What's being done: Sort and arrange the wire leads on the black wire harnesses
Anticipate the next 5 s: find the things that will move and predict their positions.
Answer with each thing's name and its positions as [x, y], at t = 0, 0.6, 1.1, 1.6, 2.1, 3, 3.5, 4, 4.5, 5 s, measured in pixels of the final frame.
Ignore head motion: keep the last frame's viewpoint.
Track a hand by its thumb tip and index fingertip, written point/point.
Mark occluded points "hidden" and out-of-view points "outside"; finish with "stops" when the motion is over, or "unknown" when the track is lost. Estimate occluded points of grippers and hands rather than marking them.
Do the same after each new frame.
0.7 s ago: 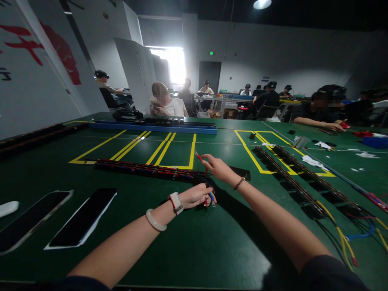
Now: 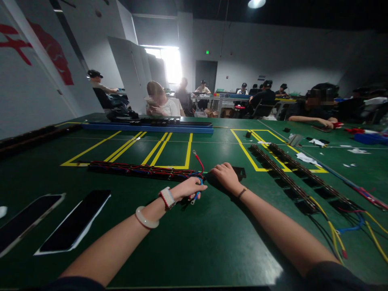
left hand: [210, 187]/[202, 191] [201, 191]/[193, 191] [209, 191]/[205, 193] [209, 190]/[206, 193] [209, 191]/[206, 194] [209, 189]/[214, 190] [210, 187]/[212, 188] [210, 184]/[212, 188] [212, 187]/[213, 191] [212, 187]/[211, 192]
right hand: [214, 174]/[211, 173] [214, 173]/[211, 173] [208, 177]/[194, 171] [212, 180]/[209, 182] [213, 179]/[210, 176] [213, 180]/[213, 177] [211, 186]/[212, 183] [209, 187]/[212, 181] [213, 176]/[215, 176] [215, 169]/[217, 170]

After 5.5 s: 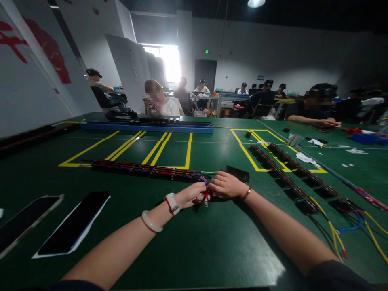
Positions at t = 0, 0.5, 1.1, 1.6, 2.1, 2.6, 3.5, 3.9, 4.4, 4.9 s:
left hand: [212, 188]/[210, 192] [210, 187]/[213, 191] [212, 190]/[212, 192] [213, 186]/[212, 192] [212, 187]/[205, 193] [203, 190]/[200, 191] [211, 187]/[205, 191] [211, 186]/[214, 189] [214, 187]/[215, 189] [216, 187]/[211, 191]
right hand: [213, 194]/[208, 188] [211, 185]/[209, 184] [187, 166]/[188, 168] [213, 172]/[213, 169] [216, 175]/[215, 174] [213, 174]/[214, 173] [219, 171]/[216, 166] [217, 180]/[217, 173] [215, 189]/[216, 187] [212, 192]/[215, 188]

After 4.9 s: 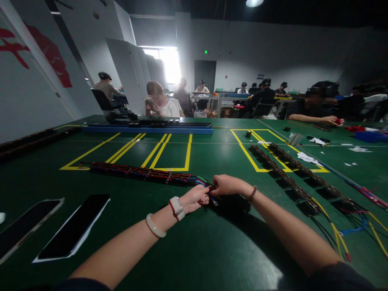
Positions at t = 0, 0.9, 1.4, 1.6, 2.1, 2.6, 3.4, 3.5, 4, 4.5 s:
left hand: [215, 189]/[211, 193] [211, 187]/[210, 190] [211, 188]/[208, 189] [210, 186]/[205, 189] [209, 187]/[210, 190] [212, 189]/[210, 192] [212, 188]/[211, 197] [212, 188]/[210, 196] [207, 192]/[204, 193] [202, 192]/[200, 192]
right hand: [212, 193]/[214, 189] [218, 169]/[222, 170] [211, 190]/[208, 185] [212, 199]/[207, 189] [210, 180]/[210, 181] [188, 163]/[190, 166] [213, 176]/[213, 175] stops

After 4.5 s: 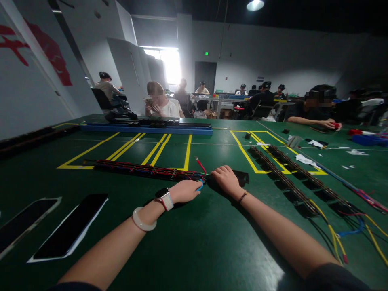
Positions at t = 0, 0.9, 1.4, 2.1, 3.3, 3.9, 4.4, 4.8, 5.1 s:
left hand: [201, 192]/[199, 192] [207, 188]/[203, 192] [210, 188]/[211, 191] [211, 188]/[211, 191] [211, 190]/[211, 193] [214, 194]/[211, 198] [213, 191]/[211, 199] [211, 192]/[211, 195] [211, 190]/[213, 195]
right hand: [214, 176]/[213, 176] [210, 166]/[210, 169] [221, 174]/[216, 165] [218, 187]/[216, 182] [210, 189]/[211, 183] [222, 172]/[223, 173] [218, 174]/[215, 174] [214, 198]/[208, 186] [211, 196]/[205, 186]

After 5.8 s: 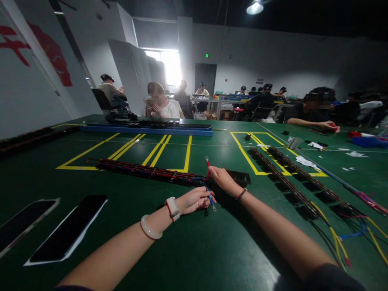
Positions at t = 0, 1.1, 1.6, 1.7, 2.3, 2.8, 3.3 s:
left hand: [212, 193]/[212, 195] [213, 193]/[213, 195] [212, 195]/[208, 196] [211, 196]/[207, 196] [205, 197]/[200, 197] [185, 176]/[188, 171] [183, 179]/[188, 174]
right hand: [209, 168]/[209, 178] [211, 171]/[209, 170] [214, 179]/[210, 177] [214, 179]/[211, 177] [213, 179]/[210, 178] [190, 200]/[184, 186] [203, 191]/[206, 179]

